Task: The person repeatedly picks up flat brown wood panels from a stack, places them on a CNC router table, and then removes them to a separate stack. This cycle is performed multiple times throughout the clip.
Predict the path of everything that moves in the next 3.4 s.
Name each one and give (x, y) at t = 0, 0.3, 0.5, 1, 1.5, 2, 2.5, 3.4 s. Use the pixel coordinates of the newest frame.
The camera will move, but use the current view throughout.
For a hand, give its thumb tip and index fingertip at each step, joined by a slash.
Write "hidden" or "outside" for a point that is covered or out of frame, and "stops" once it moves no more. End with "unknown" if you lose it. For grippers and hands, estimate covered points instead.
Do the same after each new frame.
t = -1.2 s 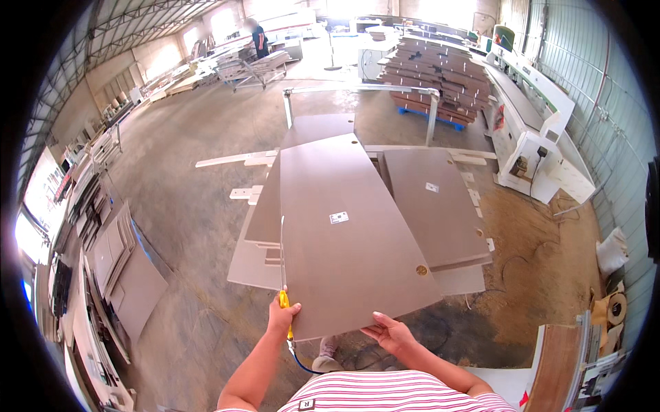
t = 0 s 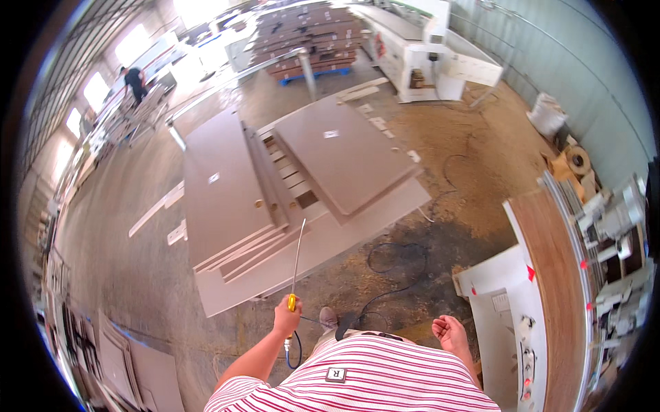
yellow air blow gun with long metal nozzle: (292, 300) (371, 249) (444, 270) (484, 363) outside outside outside (556, 395)
left hand: (298, 301)/(296, 297) (375, 259)/(369, 256) (444, 279)/(440, 274) (479, 371)/(483, 366) outside outside outside (529, 411)/(550, 399)
right hand: (447, 318)/(442, 318) (482, 346)/(479, 346) (484, 358)/(480, 355) (428, 400)/(426, 395) outside outside/(301, 410) outside outside

